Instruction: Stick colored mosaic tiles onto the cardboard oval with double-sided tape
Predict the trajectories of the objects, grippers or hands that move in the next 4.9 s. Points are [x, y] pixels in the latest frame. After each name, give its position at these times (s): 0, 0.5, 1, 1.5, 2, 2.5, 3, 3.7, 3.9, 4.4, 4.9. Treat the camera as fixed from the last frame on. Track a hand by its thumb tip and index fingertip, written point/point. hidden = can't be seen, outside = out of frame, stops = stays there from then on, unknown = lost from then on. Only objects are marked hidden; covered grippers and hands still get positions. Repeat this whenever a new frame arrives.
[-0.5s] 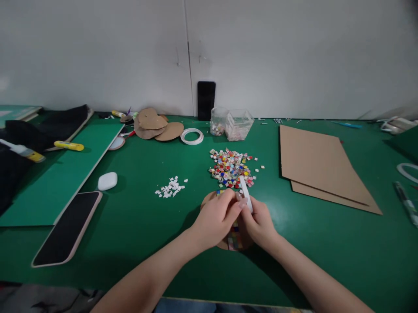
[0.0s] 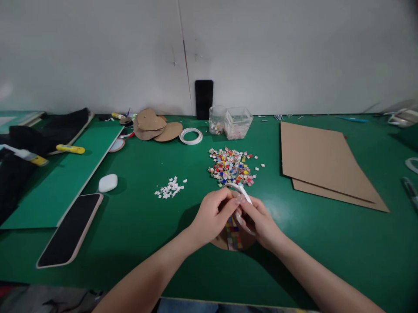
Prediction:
white double-sided tape roll: [240, 196] [241, 197] [241, 198] [238, 201] [236, 202] [238, 202] [230, 204] stops
left hand: [240, 199]/[234, 212] [240, 199]/[232, 211] [221, 183]/[211, 185] [218, 182]/[221, 175] [222, 191]/[230, 178] [223, 193]/[236, 185] [216, 179]/[218, 187] [218, 182]/[229, 189] [218, 184]/[229, 189] [223, 188]/[229, 193] [221, 190]/[229, 191]
right hand: [237, 196]/[239, 213] [236, 199]/[233, 210] [240, 199]/[234, 207] [238, 201]/[218, 203] [236, 203]/[220, 216] [237, 195]/[235, 215] [235, 204]/[243, 228] [235, 200]/[243, 224] [235, 202]/[244, 226] [234, 201]/[243, 228] [235, 203]/[245, 230]

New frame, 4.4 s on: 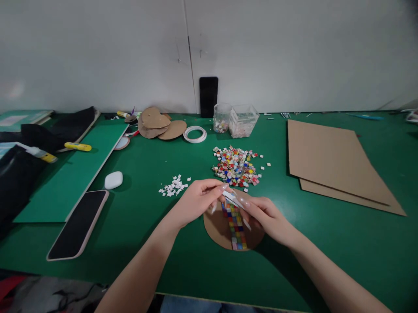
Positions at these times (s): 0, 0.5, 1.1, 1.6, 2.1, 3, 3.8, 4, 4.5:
white double-sided tape roll: [236, 202] [236, 202] [236, 202] [236, 202] [235, 203] [236, 204] [237, 202] [233, 204] [244, 209]
left hand: [228, 187]/[234, 192] [227, 189]/[235, 190] [225, 189]/[234, 189] [227, 189]/[235, 190] [230, 190]/[233, 197] [232, 191]/[236, 178] [230, 185]/[230, 173] [214, 173]/[210, 165] [257, 224]/[244, 188]
right hand: [240, 200]/[248, 228] [240, 202]/[251, 230] [240, 202]/[251, 227] [239, 203]/[251, 229] [238, 203]/[250, 230] [238, 205]/[249, 229] [238, 205]/[249, 228] [234, 217]/[244, 237] [245, 204]/[245, 226]

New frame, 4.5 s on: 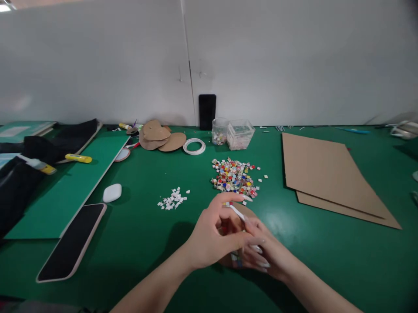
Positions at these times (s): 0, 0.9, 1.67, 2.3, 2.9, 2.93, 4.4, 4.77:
left hand: [256, 241]/[243, 203] [242, 232]/[241, 239] [238, 230]/[236, 235] [236, 231]/[237, 238] [239, 232]/[238, 238] [239, 232]/[238, 238] [238, 233]/[235, 238] [241, 242]/[238, 241]
right hand: [244, 220]/[245, 243] [247, 213]/[247, 227] [242, 217]/[242, 228] [244, 215]/[246, 231] [244, 215]/[243, 228] [244, 215]/[243, 228] [242, 214]/[241, 226] [241, 216]/[236, 224]

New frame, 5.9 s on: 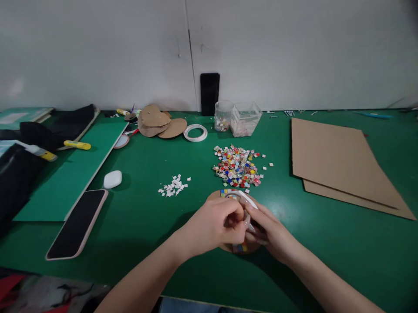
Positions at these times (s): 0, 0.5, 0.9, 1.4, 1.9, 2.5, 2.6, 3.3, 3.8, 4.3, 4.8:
right hand: [244, 203]/[235, 207] [243, 202]/[243, 218] [244, 204]/[233, 209] [243, 203]/[235, 213] [243, 204]/[237, 216] [241, 202]/[230, 208] [241, 203]/[231, 209] [243, 204]/[239, 216] [243, 205]/[236, 215] [242, 205]/[237, 216] [242, 204]/[233, 208]

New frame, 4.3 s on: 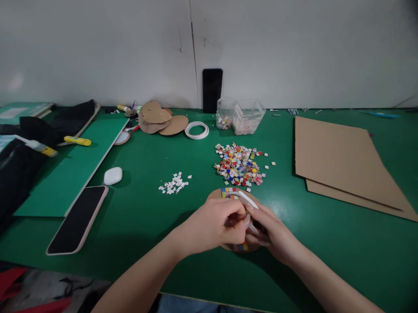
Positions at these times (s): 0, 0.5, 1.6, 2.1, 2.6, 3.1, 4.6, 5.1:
white double-sided tape roll: [249, 213] [248, 212] [247, 213] [247, 213] [247, 213] [248, 204] [248, 214] [250, 212]
left hand: [245, 222]/[234, 227] [246, 229]/[236, 229] [243, 226]/[234, 227] [244, 224]/[233, 226] [243, 224]/[237, 227] [238, 218]/[238, 224] [211, 180]/[213, 188] [177, 180]/[177, 182]
right hand: [244, 204]/[238, 215] [244, 203]/[235, 207] [242, 202]/[233, 209] [243, 203]/[235, 214] [244, 202]/[241, 215] [242, 201]/[245, 217] [251, 199]/[256, 222] [249, 199]/[256, 213]

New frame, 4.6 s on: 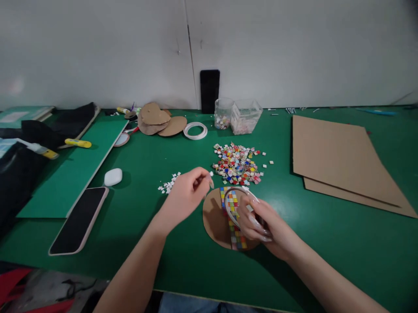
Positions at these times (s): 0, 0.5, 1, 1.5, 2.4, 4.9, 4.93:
white double-sided tape roll: [246, 212] [247, 210] [247, 210] [258, 200] [257, 199] hidden hidden
left hand: [209, 179]/[211, 187] [176, 180]/[177, 182] [170, 173]/[175, 172] [227, 189]/[222, 204] [240, 202]/[239, 215] [220, 215]/[222, 221] [220, 215]/[222, 220]
right hand: [248, 197]/[253, 220] [246, 197]/[254, 211] [245, 198]/[252, 211] [243, 207]/[251, 223] [240, 207]/[248, 221] unknown

